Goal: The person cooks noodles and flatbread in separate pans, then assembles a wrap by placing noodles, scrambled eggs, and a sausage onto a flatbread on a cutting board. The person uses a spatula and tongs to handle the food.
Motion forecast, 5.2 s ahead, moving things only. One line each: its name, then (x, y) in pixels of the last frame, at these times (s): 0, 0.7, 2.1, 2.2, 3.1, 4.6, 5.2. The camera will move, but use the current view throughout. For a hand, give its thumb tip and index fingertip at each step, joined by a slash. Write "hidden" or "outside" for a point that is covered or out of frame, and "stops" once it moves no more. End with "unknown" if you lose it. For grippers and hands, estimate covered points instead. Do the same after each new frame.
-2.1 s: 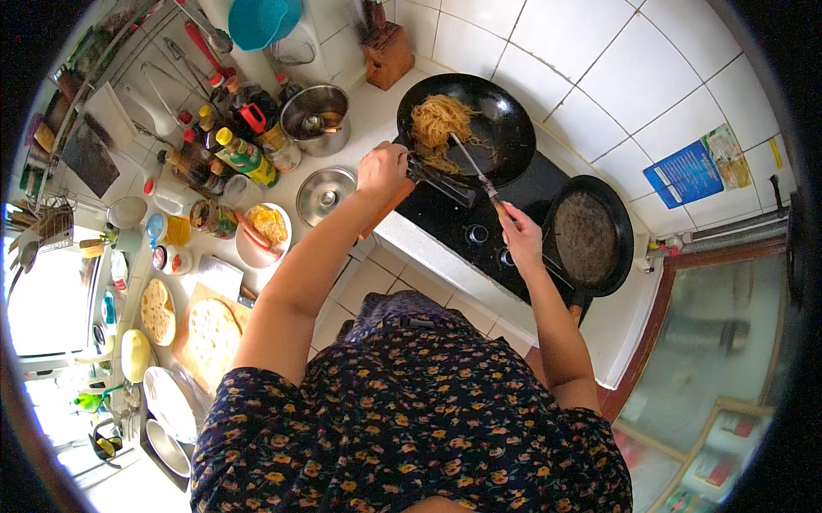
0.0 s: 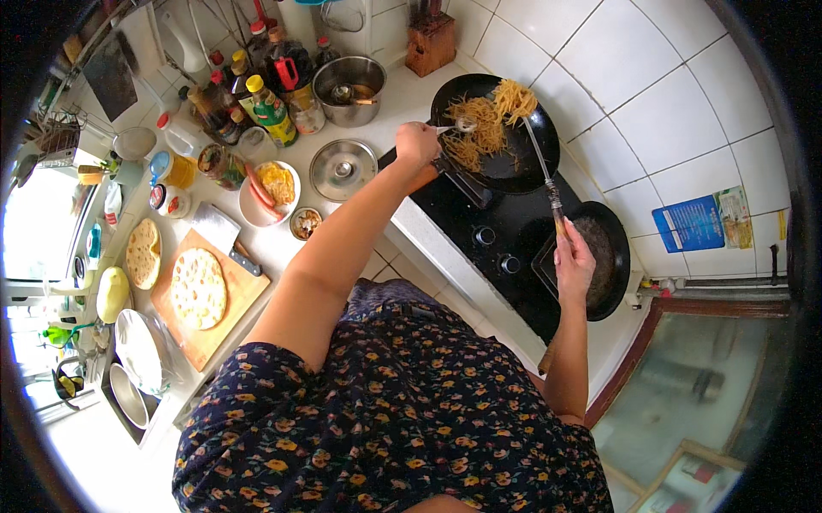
metal spatula with wooden handle: (550, 186) (548, 186) (534, 182) (540, 186) (568, 178) (235, 311) (219, 315)
white bowl of eggs and sausages: (270, 194) (270, 194) (270, 194) (272, 197) (419, 133) (172, 362) (171, 358)
pink sausage: (261, 186) (261, 186) (261, 186) (261, 186) (423, 114) (183, 339) (183, 335)
fried egg: (277, 183) (277, 183) (277, 183) (277, 183) (448, 127) (195, 333) (196, 330)
stir-fried noodles: (512, 100) (499, 104) (478, 112) (484, 110) (479, 69) (211, 288) (199, 293)
left hand: (433, 128)/(435, 141) (435, 134)/(434, 148) (269, 225)/(268, 223) (267, 227)/(266, 224) (385, 150)/(387, 148) (199, 377)/(198, 372) (198, 374)/(198, 369)
right hand: (560, 237)/(565, 220) (562, 240)/(566, 222) (558, 239)/(560, 221) (558, 238)/(561, 220) (599, 250)/(601, 223) (269, 323)/(265, 309) (241, 314)/(247, 310)

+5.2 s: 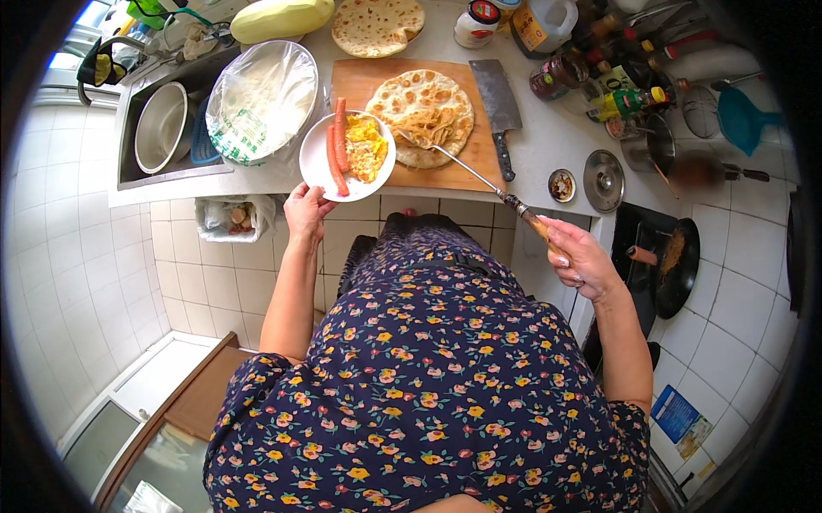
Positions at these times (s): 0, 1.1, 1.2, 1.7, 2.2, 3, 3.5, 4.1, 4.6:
metal spatula with wooden handle: (495, 190) (676, 337) (669, 340) (662, 296) (663, 297) (676, 334) (664, 312) (522, 193) (495, 188)
white bowl of eggs and sausages: (347, 155) (521, 150) (542, 160) (577, 185) (621, 197) (664, 231) (627, 194) (360, 169) (326, 173)
pink sausage: (340, 133) (524, 126) (545, 134) (580, 162) (628, 177) (674, 220) (637, 177) (350, 145) (313, 153)
fried egg: (365, 145) (517, 144) (535, 151) (565, 176) (611, 192) (662, 234) (635, 194) (373, 150) (339, 155)
left hand: (320, 187)/(321, 180) (473, 157)/(472, 149) (496, 161)/(496, 153) (540, 184)/(541, 177) (597, 188)/(595, 185) (656, 223)/(651, 219) (602, 195)/(601, 191) (333, 202)/(331, 193) (306, 210)/(303, 202)
right hand: (553, 231)/(537, 222) (669, 376)/(670, 368) (667, 376)/(666, 368) (651, 321)/(653, 317) (648, 321)/(650, 315) (650, 369)/(658, 363) (642, 371)/(652, 356) (559, 253)/(557, 233) (543, 238)/(528, 227)

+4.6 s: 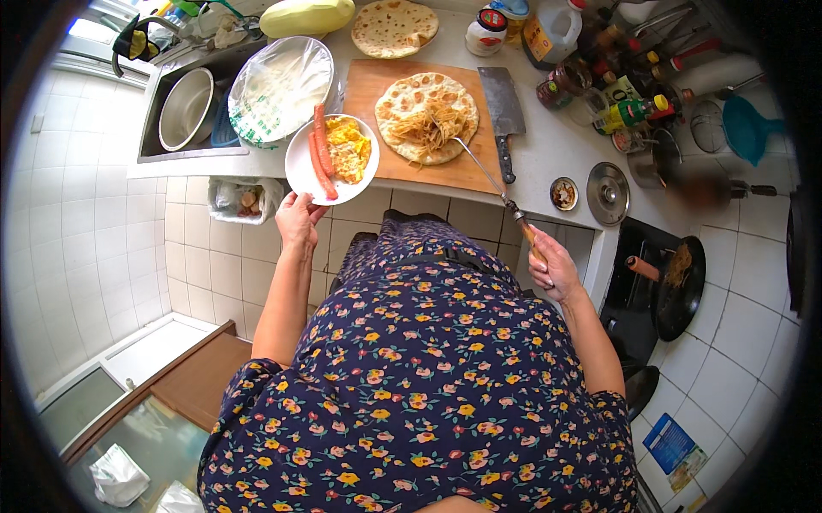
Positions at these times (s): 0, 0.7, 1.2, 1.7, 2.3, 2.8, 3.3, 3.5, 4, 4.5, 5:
metal spatula with wooden handle: (495, 187) (496, 187) (472, 193) (490, 199) (521, 184) (689, 337) (660, 328) (654, 327) (665, 344) (667, 306) (498, 191)
white bowl of eggs and sausages: (331, 159) (336, 158) (333, 161) (335, 160) (362, 139) (420, 118) (470, 128) (469, 131) (465, 130) (393, 112) (320, 142)
pink sausage: (322, 140) (328, 138) (325, 141) (327, 140) (357, 122) (424, 98) (476, 109) (477, 113) (471, 112) (390, 91) (312, 123)
fried egg: (348, 146) (353, 146) (350, 149) (352, 148) (380, 131) (441, 118) (488, 132) (487, 134) (483, 132) (414, 107) (338, 130)
left hand: (310, 193)/(308, 186) (312, 191)/(311, 184) (309, 193)/(308, 187) (311, 193)/(311, 185) (333, 168)/(334, 163) (383, 141)/(386, 137) (433, 145)/(432, 140) (434, 148)/(433, 144) (428, 146)/(427, 144) (358, 147)/(359, 141) (297, 178)/(294, 172)
right hand: (540, 239)/(526, 228) (538, 242)/(525, 231) (521, 244)/(509, 234) (539, 254)/(526, 243) (562, 253)/(553, 233) (670, 385)/(672, 376) (651, 360)/(651, 355) (638, 358)/(640, 353) (641, 379)/(647, 372) (641, 360)/(649, 346) (529, 248)/(532, 230)

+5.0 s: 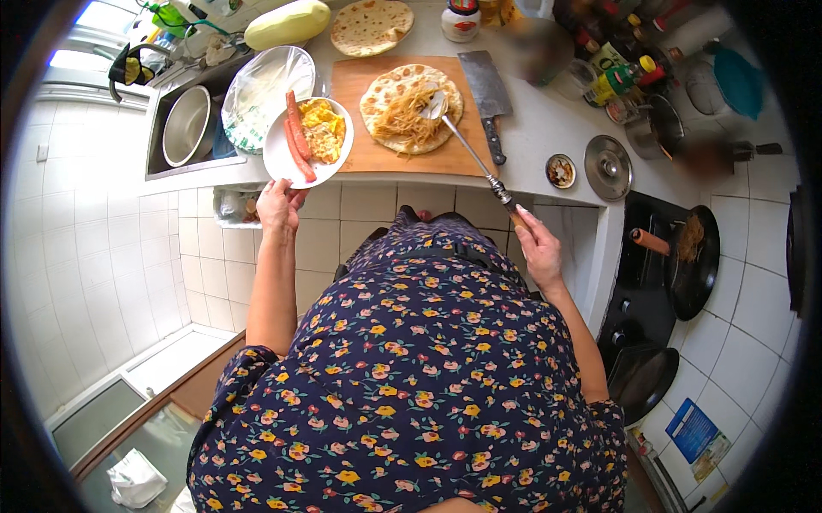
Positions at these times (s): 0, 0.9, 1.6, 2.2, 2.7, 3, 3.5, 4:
metal spatula with wooden handle: (485, 172) (474, 170) (477, 172) (471, 166) (473, 160) (463, 163) (447, 170) (471, 183)
white bowl of eggs and sausages: (308, 142) (331, 149) (361, 136) (363, 127) (359, 124) (358, 126) (357, 131) (372, 145)
pink sausage: (298, 126) (323, 132) (355, 116) (358, 106) (358, 104) (358, 106) (357, 112) (373, 125)
fried egg: (324, 130) (352, 137) (381, 126) (388, 119) (362, 116) (358, 119) (354, 120) (383, 135)
left hand: (288, 179)/(286, 174) (310, 183)/(309, 177) (336, 167)/(335, 160) (335, 155)/(334, 147) (327, 150)/(329, 142) (322, 148)/(326, 139) (322, 152)/(326, 144) (337, 163)/(340, 157)
right hand: (523, 229)/(524, 209) (523, 230)/(519, 208) (531, 239)/(536, 216) (536, 233)/(536, 207) (539, 223)/(540, 198) (535, 221)/(531, 194) (521, 226)/(509, 201) (534, 234)/(528, 213)

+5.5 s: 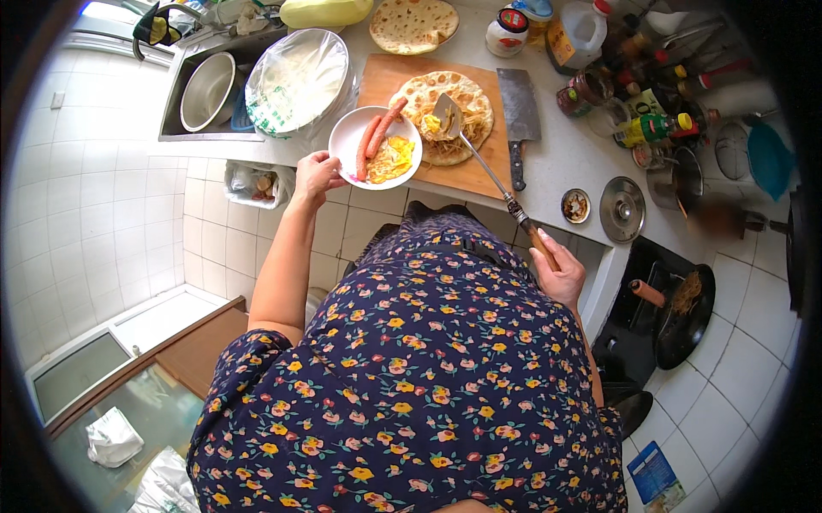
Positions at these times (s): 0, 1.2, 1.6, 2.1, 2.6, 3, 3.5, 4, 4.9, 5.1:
metal spatula with wooden handle: (501, 190) (478, 205) (474, 202) (485, 187) (483, 197) (484, 204) (511, 192) (521, 184) (505, 190) (494, 195)
white bowl of eggs and sausages: (375, 147) (333, 168) (329, 184) (353, 176) (384, 153) (392, 156) (369, 160) (368, 149) (394, 122) (408, 120)
pink sausage: (384, 127) (341, 140) (336, 154) (364, 146) (402, 123) (409, 133) (444, 121) (438, 111) stops
fried egg: (437, 124) (456, 122) stops
left hand: (339, 163)/(342, 158) (303, 193)/(305, 186) (303, 209)/(304, 201) (326, 196)/(328, 190) (350, 166)/(353, 160) (356, 164)/(358, 159) (338, 176)/(340, 170) (337, 167)/(340, 160) (358, 136)/(362, 131) (372, 130)/(376, 125)
right hand: (537, 251)/(543, 233) (532, 260)/(526, 247) (523, 247)/(516, 239) (526, 247)/(530, 229) (529, 259)/(530, 241) (526, 261)/(525, 246) (543, 252)/(545, 237) (548, 255)/(558, 234) (528, 264)/(538, 246) (519, 270)/(529, 252)

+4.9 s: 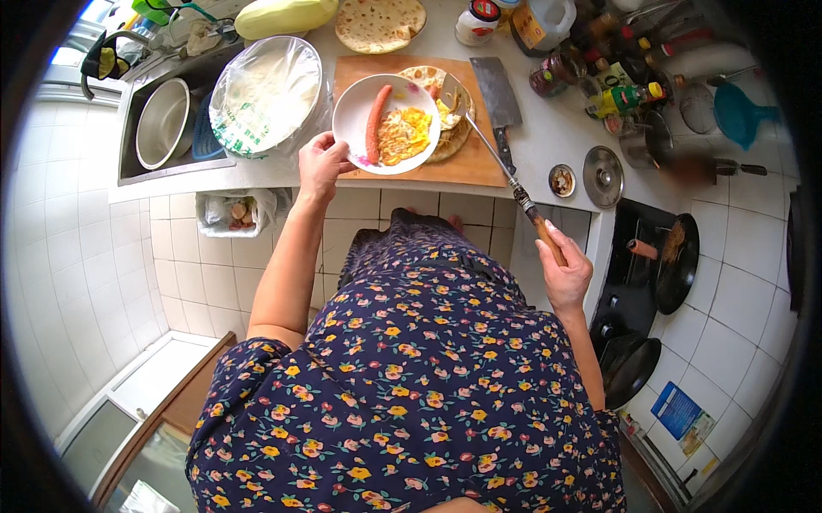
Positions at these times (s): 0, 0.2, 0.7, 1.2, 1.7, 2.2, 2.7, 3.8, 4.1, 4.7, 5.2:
metal spatula with wooden handle: (509, 177) (502, 184) (510, 184) (624, 232) (666, 294) (665, 290) (671, 258) (671, 258) (671, 258) hidden hidden
white bowl of eggs and sausages: (387, 123) (403, 120) (380, 123) (494, 124) (554, 136) (545, 128) (563, 134) stops
left hand: (346, 143)/(348, 138) (362, 134)/(363, 129) (345, 138)/(346, 133) (424, 131)/(426, 126) (521, 135)/(517, 130) (509, 134)/(508, 129) (515, 154)/(511, 149) (389, 149)/(377, 143) (396, 155)/(389, 154) (389, 145)/(389, 147) (390, 141)/(389, 143)
right hand: (543, 244)/(550, 226) (538, 252)/(545, 233) (550, 263)/(559, 242) (618, 285)/(618, 270) (649, 324)/(648, 318) (649, 318)/(646, 316) (655, 268)/(653, 274) (682, 249)/(679, 251) (575, 163)/(572, 159) (731, 52)/(725, 56) unknown

